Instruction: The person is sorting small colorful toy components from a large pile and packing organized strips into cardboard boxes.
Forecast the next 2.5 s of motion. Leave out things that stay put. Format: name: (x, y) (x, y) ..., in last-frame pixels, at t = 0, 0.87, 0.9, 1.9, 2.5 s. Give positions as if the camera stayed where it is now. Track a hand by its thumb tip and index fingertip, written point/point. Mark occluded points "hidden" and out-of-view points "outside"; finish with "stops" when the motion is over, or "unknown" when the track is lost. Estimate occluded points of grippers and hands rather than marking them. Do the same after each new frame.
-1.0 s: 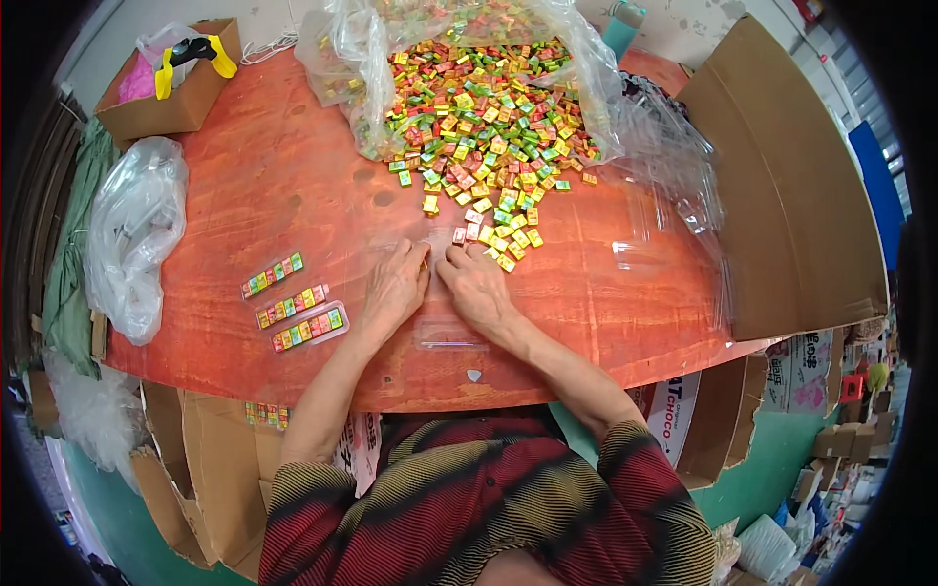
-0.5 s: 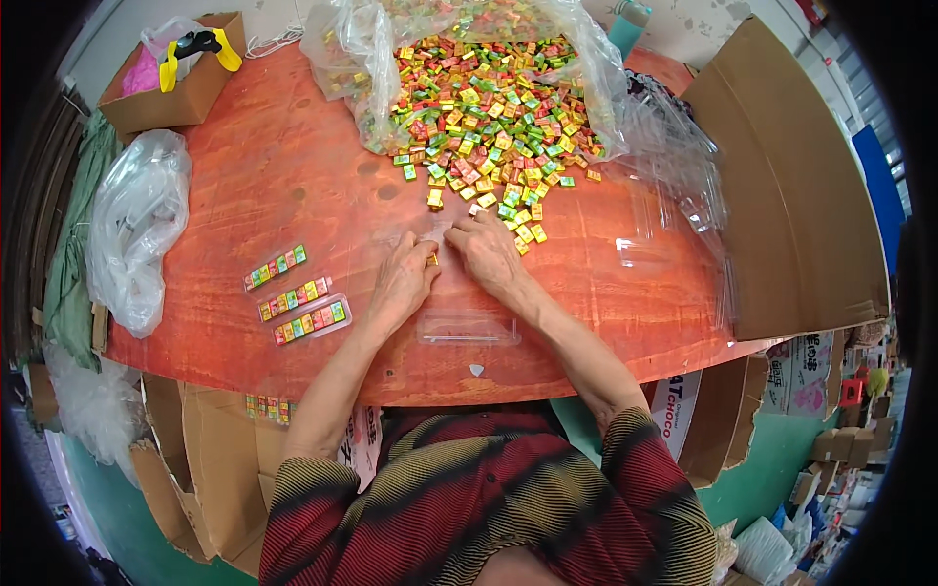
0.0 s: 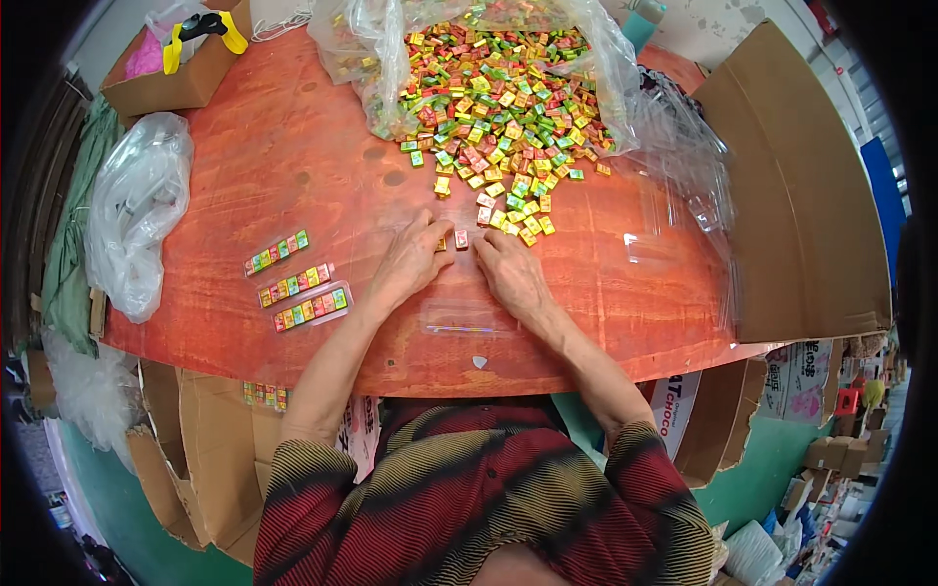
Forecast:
small yellow toy block: hidden (498, 241) (496, 242) (473, 246) hidden
small yellow toy block: hidden (512, 250) (511, 250) (493, 252) hidden
left hand: (451, 258)/(452, 230) (485, 264)/(484, 237) (485, 263)/(483, 237) (460, 263)/(462, 231) (436, 276)/(434, 230)
right hand: (486, 262)/(479, 242) (525, 243)/(521, 232) (518, 244)/(516, 234) (504, 237)/(504, 225) (449, 250)/(446, 235)

